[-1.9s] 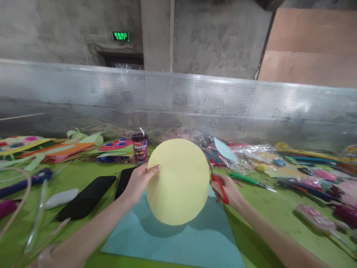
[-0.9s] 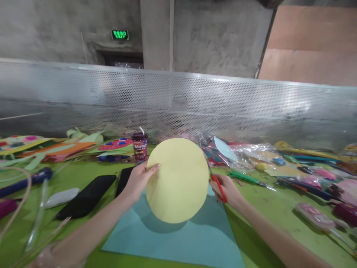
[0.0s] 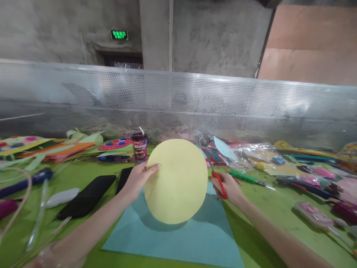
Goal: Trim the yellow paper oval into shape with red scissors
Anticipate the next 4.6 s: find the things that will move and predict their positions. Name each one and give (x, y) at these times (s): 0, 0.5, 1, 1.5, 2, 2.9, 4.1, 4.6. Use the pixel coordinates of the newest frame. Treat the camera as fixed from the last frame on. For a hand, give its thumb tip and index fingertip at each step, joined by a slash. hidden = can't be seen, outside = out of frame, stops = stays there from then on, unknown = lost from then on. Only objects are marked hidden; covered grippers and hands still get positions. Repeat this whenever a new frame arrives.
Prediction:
yellow paper oval: (176, 181) (176, 228) (177, 220) (177, 174) (177, 177) stops
left hand: (160, 165)/(162, 162) (173, 192)/(177, 190) (169, 183)/(172, 174) (155, 163)/(156, 162) (156, 164)/(157, 162) (155, 164)/(156, 162) stops
right hand: (210, 177)/(215, 185) (206, 182)/(206, 185) (206, 182)/(212, 185) (212, 175)/(217, 181) (214, 181)/(216, 183) (214, 181)/(217, 185) stops

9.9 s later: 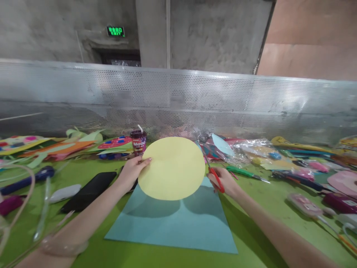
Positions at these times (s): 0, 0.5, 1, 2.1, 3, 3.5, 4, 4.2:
yellow paper oval: (172, 168) (172, 168) (173, 169) (173, 169) (174, 161) stops

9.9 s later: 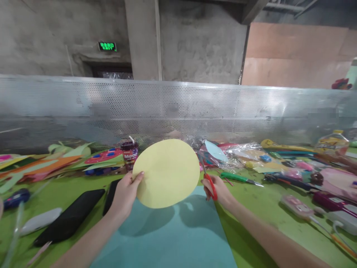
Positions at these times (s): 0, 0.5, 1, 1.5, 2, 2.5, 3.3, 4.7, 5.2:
yellow paper oval: (166, 173) (167, 174) (168, 175) (167, 174) (166, 199) (176, 212) (158, 189) (164, 184) (164, 184)
red-handled scissors: (208, 178) (206, 180) (206, 180) (206, 180) (213, 169) (206, 177) (205, 179) (200, 187) (200, 187)
left hand: (144, 172)/(145, 172) (146, 173)/(146, 174) (146, 174)/(147, 174) (145, 172)/(146, 173) (148, 176)/(150, 175) (152, 174)/(158, 172) (141, 169)/(142, 171) (142, 171)/(143, 173) (142, 172)/(143, 174)
right hand: (202, 180)/(207, 187) (201, 183)/(205, 189) (201, 183)/(204, 190) (201, 183)/(205, 188) (205, 169)/(207, 177) (197, 179)/(203, 182) (200, 183)/(205, 186) (195, 191)/(196, 195) (194, 190)/(196, 195)

